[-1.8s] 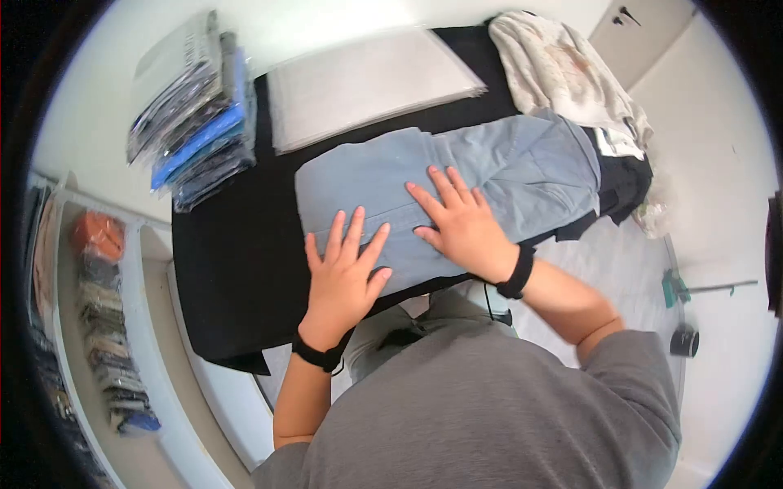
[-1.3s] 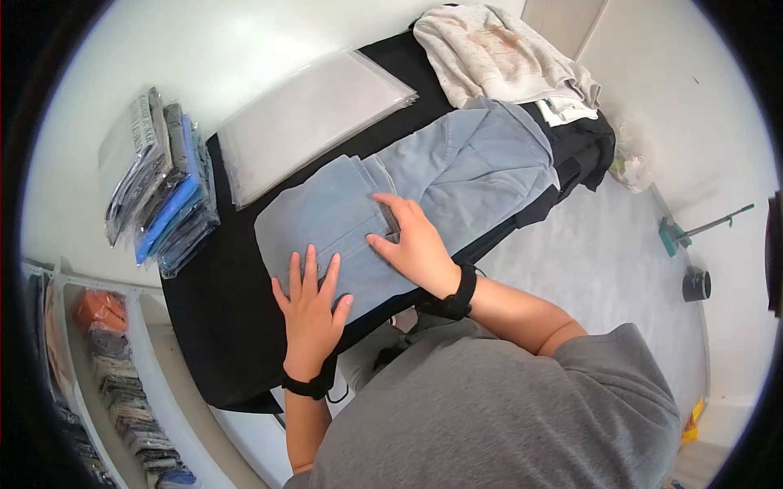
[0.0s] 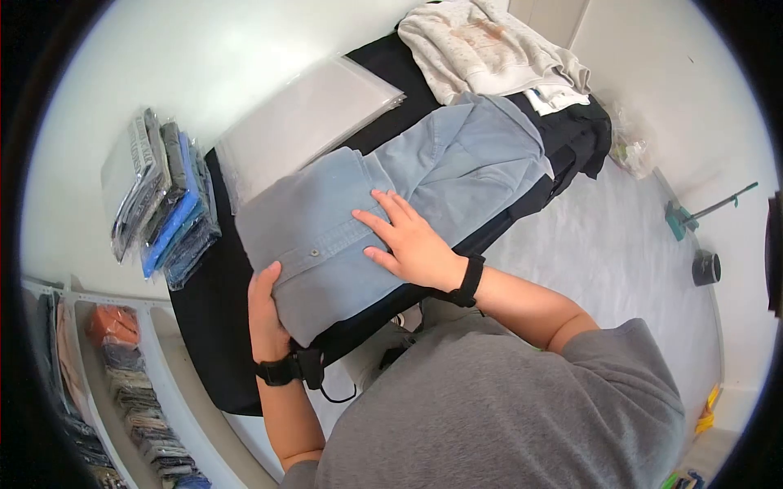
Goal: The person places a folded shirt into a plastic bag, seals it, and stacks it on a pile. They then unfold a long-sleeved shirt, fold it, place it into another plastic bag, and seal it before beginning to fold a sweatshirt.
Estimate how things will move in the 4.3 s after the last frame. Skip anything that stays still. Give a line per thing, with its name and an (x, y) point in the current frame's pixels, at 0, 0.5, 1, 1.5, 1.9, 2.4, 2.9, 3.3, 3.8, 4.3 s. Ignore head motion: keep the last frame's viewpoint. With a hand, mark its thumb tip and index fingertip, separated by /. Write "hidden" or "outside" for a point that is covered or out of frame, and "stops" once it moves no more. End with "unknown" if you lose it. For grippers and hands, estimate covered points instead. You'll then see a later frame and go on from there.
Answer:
light blue button-up shirt: (391, 208) (323, 259) (400, 198) (402, 197) (396, 198) (386, 202) (375, 216) (377, 200) (367, 220) (367, 218)
left hand: (270, 266)/(285, 255) (221, 286)/(234, 252) (417, 249)/(406, 202) (429, 248)/(416, 205) (411, 243)/(410, 208) (429, 269)/(425, 213) (294, 233)/(304, 231) (341, 215)/(332, 193) (366, 306)/(363, 274) (424, 280)/(419, 238)
right hand: (371, 254)/(356, 215) (328, 284)/(309, 259) (383, 227)/(356, 224) (463, 256)/(453, 264) (452, 178)/(460, 167) (436, 169)/(417, 136) (422, 207)/(384, 181) (436, 231)/(415, 193) (456, 177)/(417, 186) (434, 191)/(414, 190)

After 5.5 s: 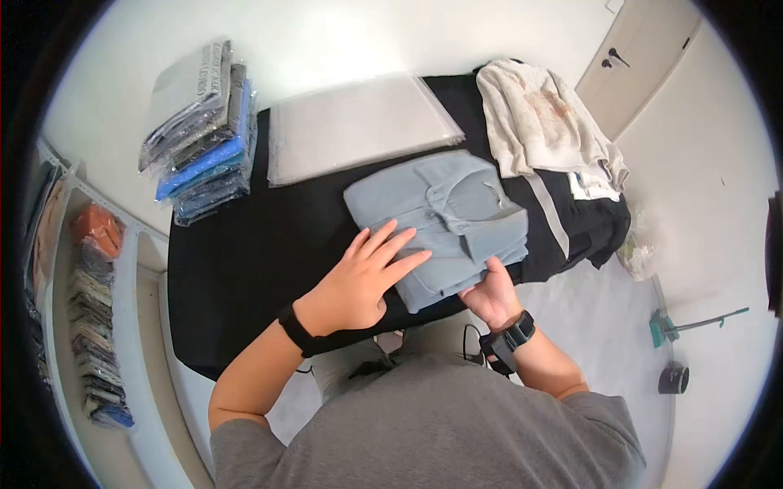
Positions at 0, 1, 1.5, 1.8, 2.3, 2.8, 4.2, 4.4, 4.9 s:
light blue button-up shirt: (440, 226) (411, 220) (399, 206) (379, 231) (320, 279) (380, 325) (519, 234) stops
left hand: (379, 290)/(425, 255) (390, 278)/(400, 248) (313, 236)/(358, 242) (329, 237)/(358, 217) (356, 259)/(354, 231) (333, 322)/(378, 275) (293, 167)/(295, 172) (285, 182)/(284, 185) (367, 195)/(346, 205)
right hand: (480, 248)/(460, 239) (476, 228)/(444, 215) (447, 203)/(425, 193) (433, 249)/(403, 228) (394, 260)/(363, 244) (394, 303)/(346, 263) (540, 243)/(513, 229) (541, 243)/(513, 229) (549, 243)/(520, 227)

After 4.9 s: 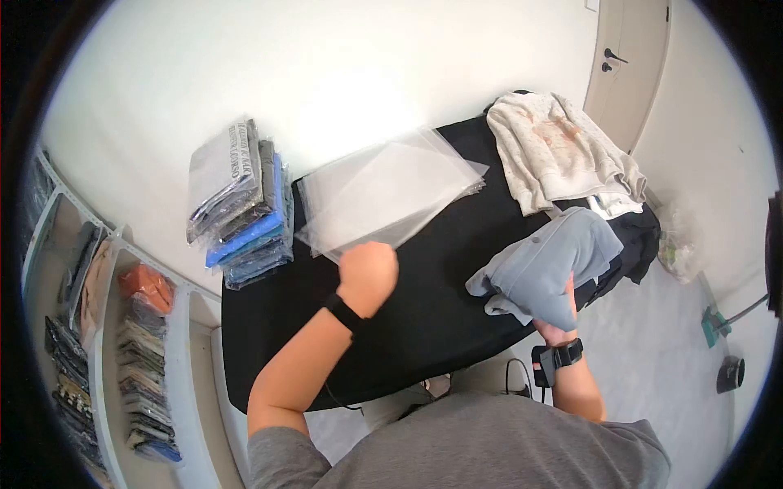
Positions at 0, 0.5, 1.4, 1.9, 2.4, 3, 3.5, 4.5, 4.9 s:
light blue button-up shirt: (548, 269) (615, 288) (565, 275) (477, 307) (472, 274) (472, 230) (457, 225) (406, 269) (394, 266)
clear plastic bag: (385, 198) (421, 229) (421, 256) (419, 228) (430, 226) (470, 223) (467, 231) (401, 273) (397, 275)
left hand: (395, 256)/(378, 267) (408, 311)/(392, 285) (403, 312)/(406, 290) (393, 284)/(408, 241) (456, 281)/(471, 239) (408, 276)/(423, 241) (422, 334)/(414, 304) (444, 377)/(446, 359) (441, 371)/(446, 345)
right hand: (573, 274)/(544, 263) (634, 292)/(608, 280) (555, 312)/(558, 287) (502, 340)/(505, 316) (472, 281)/(484, 274) (495, 241)/(468, 238) (464, 234)/(464, 231) (409, 333)/(372, 289) (426, 315)/(386, 303)

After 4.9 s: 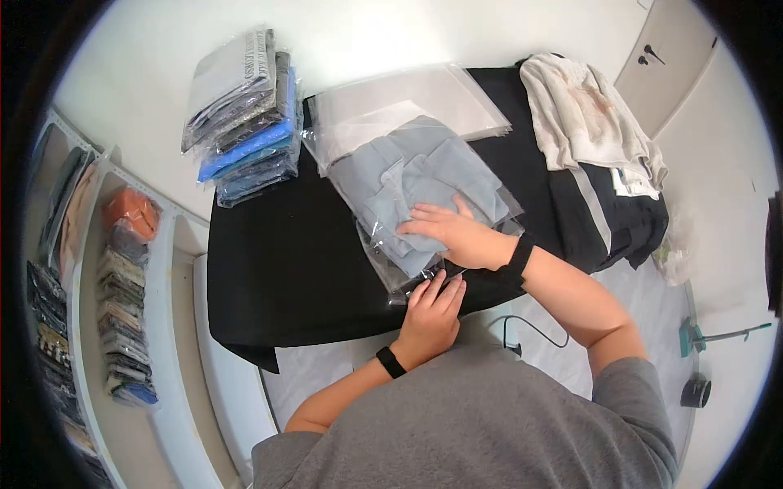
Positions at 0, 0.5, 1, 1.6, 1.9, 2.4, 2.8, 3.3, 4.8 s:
light blue button-up shirt: (418, 189) (393, 166) (423, 182) (414, 179) (415, 177) (420, 183) (420, 183) (421, 182) (438, 203)
clear plastic bag: (416, 202) (407, 196) (434, 210) (427, 210) (430, 212) (432, 214) (437, 225) (431, 220) (438, 207)
left hand: (451, 313)/(462, 284) (452, 315)/(463, 288) (440, 316)/(446, 290) (443, 316)/(448, 289) (444, 316)/(448, 293) (430, 340)/(443, 323) (346, 220)/(350, 232) (373, 215)/(363, 203) (358, 261)/(367, 270)
right hand: (443, 249)/(403, 229) (418, 209)/(380, 188) (424, 235)/(391, 208) (422, 226)/(389, 209) (414, 229)/(383, 206) (431, 280)/(404, 242) (500, 155)/(501, 181) (485, 193)/(481, 190) (527, 240)/(519, 251)

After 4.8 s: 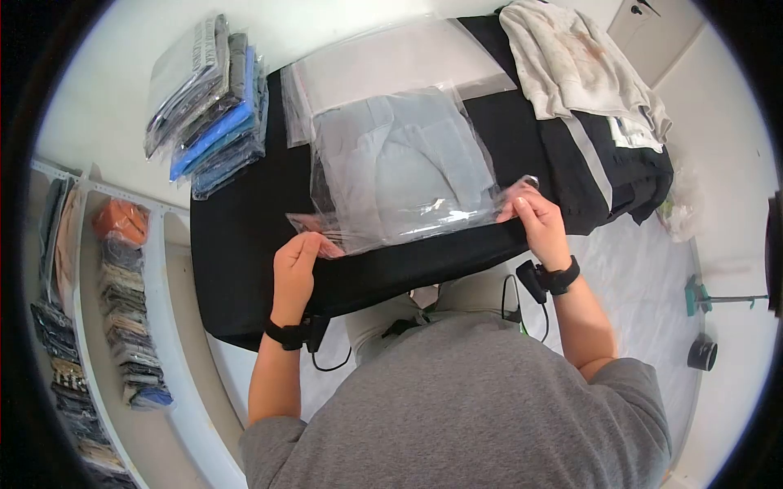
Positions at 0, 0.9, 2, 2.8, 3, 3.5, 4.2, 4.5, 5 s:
light blue button-up shirt: (404, 165) (404, 165) (398, 171) (386, 154) (387, 160) (382, 155) (382, 146) (387, 156) (383, 158)
clear plastic bag: (406, 171) (406, 177) (405, 176) (391, 162) (391, 168) (392, 167) (392, 165) (397, 168) (390, 166)
left hand: (324, 241)/(337, 248) (324, 231)/(334, 254) (361, 220)/(348, 185) (400, 226)/(387, 172) (394, 218)/(387, 173) (382, 214)/(380, 136) (382, 214)/(378, 141) (383, 215)/(378, 141) (345, 242)/(350, 182)
right hand: (514, 200)/(506, 213) (515, 188)/(509, 213) (444, 211)/(432, 182) (445, 209)/(421, 178) (445, 209)/(421, 179) (446, 190)/(408, 145) (444, 190)/(409, 152) (476, 187)/(432, 153) (485, 221)/(453, 192)

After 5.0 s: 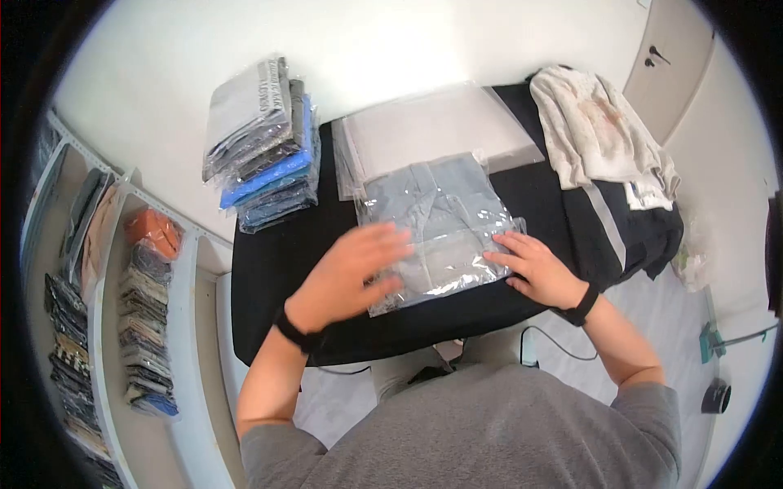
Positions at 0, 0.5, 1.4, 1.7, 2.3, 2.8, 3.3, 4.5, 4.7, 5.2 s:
light blue button-up shirt: (434, 222) (442, 224) (410, 167) (424, 196) (418, 263) (417, 267) (416, 268) (419, 275) stops
clear plastic bag: (437, 230) (441, 226) (411, 164) (424, 196) (420, 266) (419, 268) (420, 270) stops
clear plastic bag: (440, 134) (440, 134) hidden hidden (449, 157) (430, 138) stops
left hand: (399, 292)/(409, 241) (396, 305)/(407, 279) (355, 180)/(355, 160) (347, 165)/(347, 169) (349, 239)/(355, 245) (353, 237)/(354, 250) (355, 236)/(355, 249) (348, 226)/(353, 243) (343, 225)/(361, 231) (369, 240)/(375, 229)
right hand: (514, 281)/(490, 255) (525, 271)/(513, 249) (495, 153)/(491, 161) (506, 126)/(499, 153) (479, 217)/(474, 195) (478, 194)/(473, 187) (458, 191)/(468, 202) (465, 215)/(476, 226) (466, 215)/(477, 231) (473, 210)/(478, 228)

